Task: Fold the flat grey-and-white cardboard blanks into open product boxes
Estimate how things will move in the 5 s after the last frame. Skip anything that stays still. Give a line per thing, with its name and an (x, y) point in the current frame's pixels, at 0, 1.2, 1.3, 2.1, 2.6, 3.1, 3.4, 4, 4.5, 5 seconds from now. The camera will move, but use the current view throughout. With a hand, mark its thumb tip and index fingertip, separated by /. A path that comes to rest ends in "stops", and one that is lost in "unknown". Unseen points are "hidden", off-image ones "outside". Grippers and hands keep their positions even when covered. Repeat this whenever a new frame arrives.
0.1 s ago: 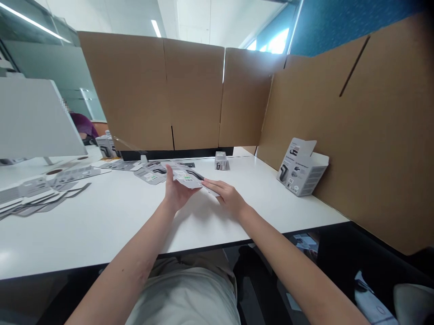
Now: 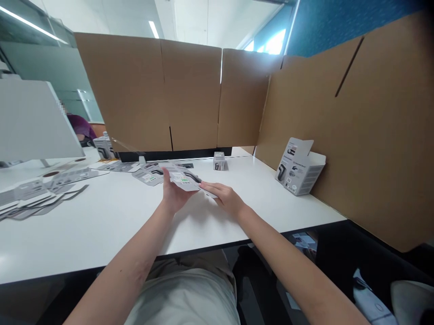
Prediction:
grey-and-white cardboard box blank: (186, 181) (176, 177) (178, 177) (165, 173) (172, 174) (182, 180) (175, 176) (181, 175) (181, 175) (178, 172)
left hand: (163, 162)/(189, 166) (154, 165)/(173, 164) (155, 165)/(174, 165) (134, 169)/(159, 165) (146, 165)/(169, 168) (164, 163)/(176, 167) (173, 166)/(169, 168) (188, 172)/(181, 169) (188, 172)/(181, 169) (183, 169)/(176, 167)
right hand: (213, 193)/(197, 186) (233, 176)/(238, 172) (243, 146)/(249, 137) (189, 187)/(192, 184) (189, 191)/(188, 178) (186, 194)/(187, 179) (187, 191)/(188, 180) (197, 177)/(200, 183) stops

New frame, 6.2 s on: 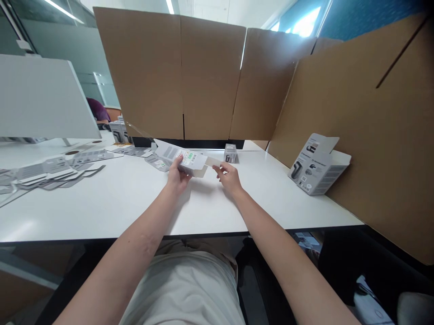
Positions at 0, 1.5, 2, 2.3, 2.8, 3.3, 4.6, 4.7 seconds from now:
grey-and-white cardboard box blank: (186, 160) (202, 164) (204, 164) (206, 163) (200, 162) (195, 168) (193, 164) (193, 164)
left hand: (183, 154)/(183, 155) (199, 158)/(206, 163) (201, 157)/(204, 161) (197, 154)/(201, 161) (197, 154)/(197, 157) (196, 155)/(197, 160) (195, 158)/(193, 159) (195, 158)/(193, 159)
right hand: (212, 165)/(214, 172) (210, 171)/(212, 184) (212, 173)/(210, 176) unknown

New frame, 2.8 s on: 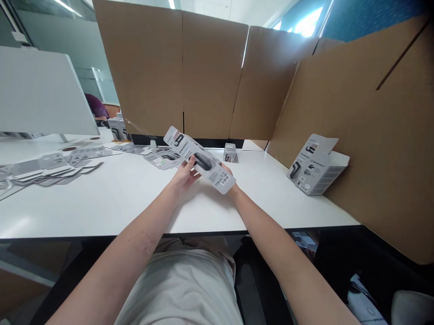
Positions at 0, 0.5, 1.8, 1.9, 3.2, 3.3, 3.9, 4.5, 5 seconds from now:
grey-and-white cardboard box blank: (200, 161) (194, 166) (193, 162) (193, 162) (187, 160) (188, 161) (197, 163) stops
left hand: (197, 153)/(197, 156) (196, 154)/(197, 159) (194, 156)/(193, 158) (194, 156)/(192, 157) (186, 154)/(184, 157) (187, 154)/(185, 157) (197, 157)/(198, 161) (202, 159)/(200, 163) (197, 156)/(196, 160)
right hand: (211, 166)/(209, 165) (210, 168)/(209, 166) (210, 166)/(209, 168) (210, 166)/(210, 169) (207, 169)/(206, 175) (208, 169)/(207, 175) (204, 173)/(208, 173) (209, 169)/(210, 176) (208, 169)/(208, 170)

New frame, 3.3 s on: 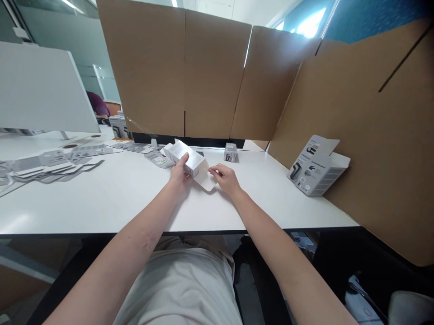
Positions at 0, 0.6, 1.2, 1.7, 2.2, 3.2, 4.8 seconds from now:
grey-and-white cardboard box blank: (189, 160) (197, 162) (198, 162) (196, 161) stops
left hand: (188, 153)/(186, 156) (198, 157)/(198, 160) (202, 159)/(201, 163) (198, 155)/(196, 159) (193, 150)/(194, 155) (203, 160)/(204, 162) (202, 160)/(201, 162)

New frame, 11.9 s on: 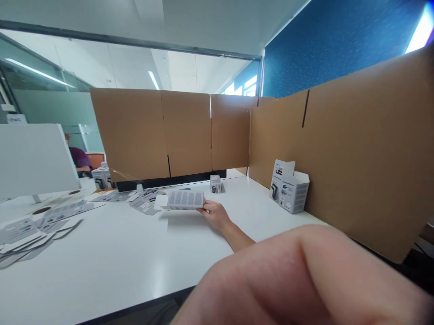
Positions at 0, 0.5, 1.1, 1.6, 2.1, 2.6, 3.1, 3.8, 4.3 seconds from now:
grey-and-white cardboard box blank: (184, 200) (184, 200) (193, 185) (180, 198) (172, 199) (180, 199) (170, 199) (172, 199) (174, 199)
right hand: (197, 209)/(197, 214) (197, 209)/(198, 214) (202, 199)/(202, 206) (199, 208)/(196, 208) (206, 204)/(207, 211) (209, 207)/(211, 210) (202, 198)/(205, 208) (201, 200)/(205, 212) (200, 201)/(212, 214)

